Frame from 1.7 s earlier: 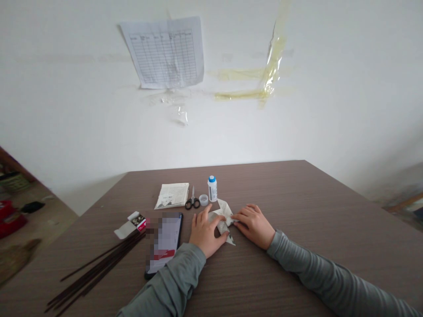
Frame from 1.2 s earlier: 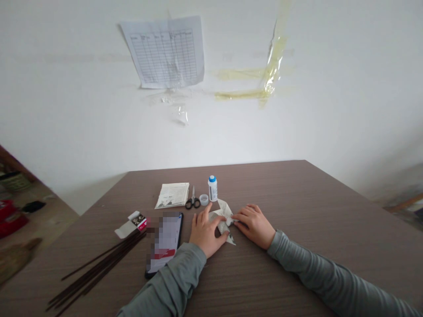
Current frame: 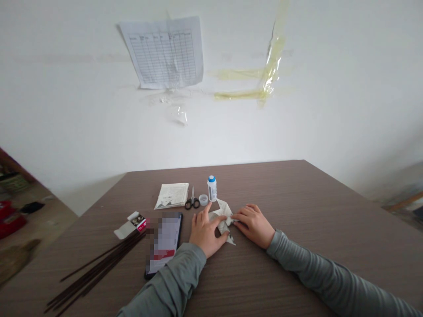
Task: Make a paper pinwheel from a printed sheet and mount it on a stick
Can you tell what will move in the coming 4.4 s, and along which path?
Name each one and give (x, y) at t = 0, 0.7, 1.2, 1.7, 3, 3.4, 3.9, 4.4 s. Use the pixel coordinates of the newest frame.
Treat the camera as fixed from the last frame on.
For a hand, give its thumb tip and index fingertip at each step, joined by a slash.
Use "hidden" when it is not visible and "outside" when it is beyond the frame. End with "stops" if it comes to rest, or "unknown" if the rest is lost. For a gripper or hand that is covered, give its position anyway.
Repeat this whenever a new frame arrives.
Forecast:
left hand: (224, 233)/(226, 220) (223, 231)/(220, 214) (213, 235)/(213, 214) (212, 237)/(212, 214) (212, 237)/(212, 214) (213, 237)/(213, 217) (210, 236)/(212, 216) (174, 220)/(177, 214)
right hand: (234, 220)/(228, 220) (237, 217)/(229, 217) (249, 216)/(242, 207) (234, 220)/(226, 216) (235, 217)/(226, 213) (236, 217)/(231, 217) (239, 214)/(232, 212) (250, 212)/(242, 210)

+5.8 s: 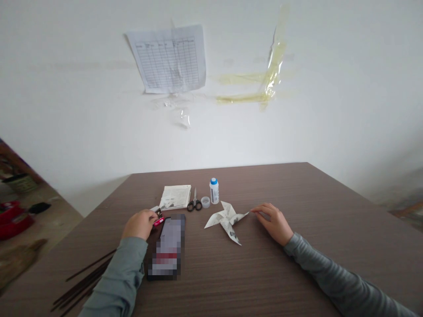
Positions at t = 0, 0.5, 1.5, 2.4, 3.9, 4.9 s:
left hand: (155, 218)/(157, 222) (161, 214)/(156, 221) (221, 212)/(221, 216) (226, 214)/(225, 221) (225, 215)/(227, 218) (224, 217)/(223, 216)
right hand: (256, 212)/(249, 213) (255, 211)/(249, 213) (237, 212)/(231, 213) (226, 222)/(228, 222) (231, 217)/(233, 219) (234, 216)/(237, 217)

